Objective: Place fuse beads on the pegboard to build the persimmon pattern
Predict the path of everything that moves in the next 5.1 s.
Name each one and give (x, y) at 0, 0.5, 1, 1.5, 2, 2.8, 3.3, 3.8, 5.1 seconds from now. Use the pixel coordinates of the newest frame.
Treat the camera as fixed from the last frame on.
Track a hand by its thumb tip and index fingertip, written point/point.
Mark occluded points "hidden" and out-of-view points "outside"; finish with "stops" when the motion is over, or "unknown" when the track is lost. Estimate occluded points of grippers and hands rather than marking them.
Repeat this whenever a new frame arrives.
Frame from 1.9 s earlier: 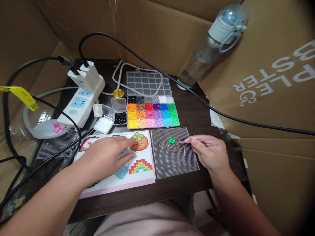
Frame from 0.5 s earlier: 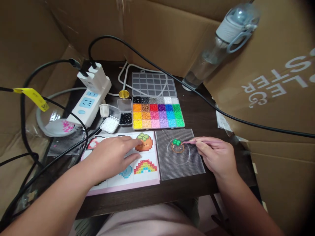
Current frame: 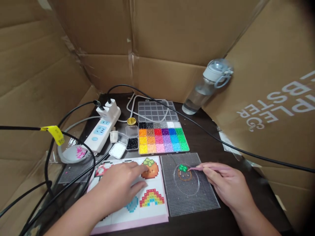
pink tweezers: (206, 168) (206, 168) (206, 168) (206, 166) (209, 169) (208, 169) (210, 167) (188, 130) (166, 132)
right hand: (202, 168)/(198, 169) (202, 167)/(198, 169) (202, 166)/(198, 168) (204, 167)/(199, 167) (204, 167)/(199, 169) (203, 166)/(199, 168) (206, 166)/(201, 166) (182, 131)/(179, 132) (159, 133)/(158, 136)

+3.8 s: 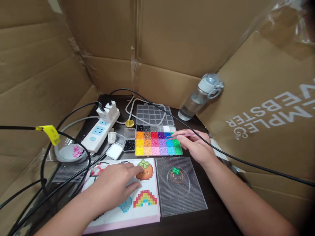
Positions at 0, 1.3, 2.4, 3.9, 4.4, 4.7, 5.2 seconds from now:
pink tweezers: (183, 135) (162, 135) (202, 172) (206, 171) (208, 151) (185, 130) (175, 129)
right hand: (177, 135)/(174, 136) (156, 136)/(154, 138) (198, 172)/(195, 172) (202, 170)/(201, 170) (210, 150)/(212, 153) (185, 128)/(187, 132) (172, 128)/(172, 131)

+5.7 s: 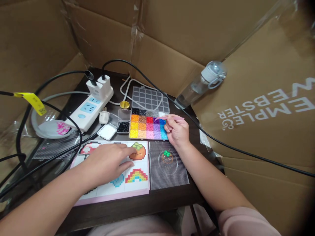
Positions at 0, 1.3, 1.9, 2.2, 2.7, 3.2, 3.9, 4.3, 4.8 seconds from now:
pink tweezers: (169, 118) (187, 130) (184, 131) (184, 131) (186, 130) (186, 127) (191, 123) stops
right hand: (167, 116)/(167, 121) (184, 128)/(182, 130) (179, 130)/(176, 132) (179, 130)/(177, 131) (182, 128)/(179, 129) (184, 126)/(182, 126) (188, 122)/(192, 124) (188, 121)/(191, 122) (187, 123)/(188, 122)

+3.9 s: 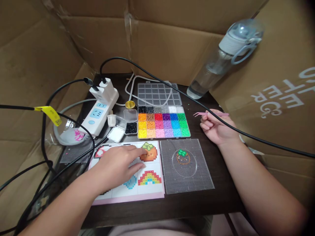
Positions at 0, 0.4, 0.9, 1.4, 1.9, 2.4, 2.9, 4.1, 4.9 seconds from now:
right hand: (206, 114)/(211, 115) (205, 112)/(211, 113) (204, 115)/(206, 114) (205, 114)/(207, 113) (204, 115)/(205, 113) (204, 114)/(206, 113) (204, 115)/(206, 114) (203, 115)/(205, 113) (201, 114)/(202, 114)

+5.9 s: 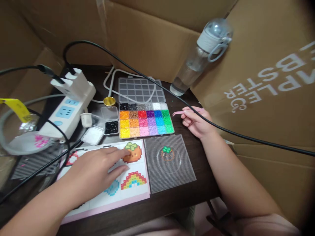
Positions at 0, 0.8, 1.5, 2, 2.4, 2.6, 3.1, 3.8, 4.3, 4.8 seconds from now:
pink tweezers: (187, 112) (188, 112) (187, 109) (149, 105) (154, 109) (155, 106) (149, 113) (147, 116) (146, 117) (149, 111)
right hand: (184, 111)/(184, 110) (184, 112)/(185, 110) (182, 108)/(182, 109) (144, 106)/(142, 108) (146, 109)/(145, 111) (149, 106)/(149, 107) (144, 115)/(142, 114) (139, 119)/(138, 119) (139, 119)/(138, 120) (143, 112)/(142, 115)

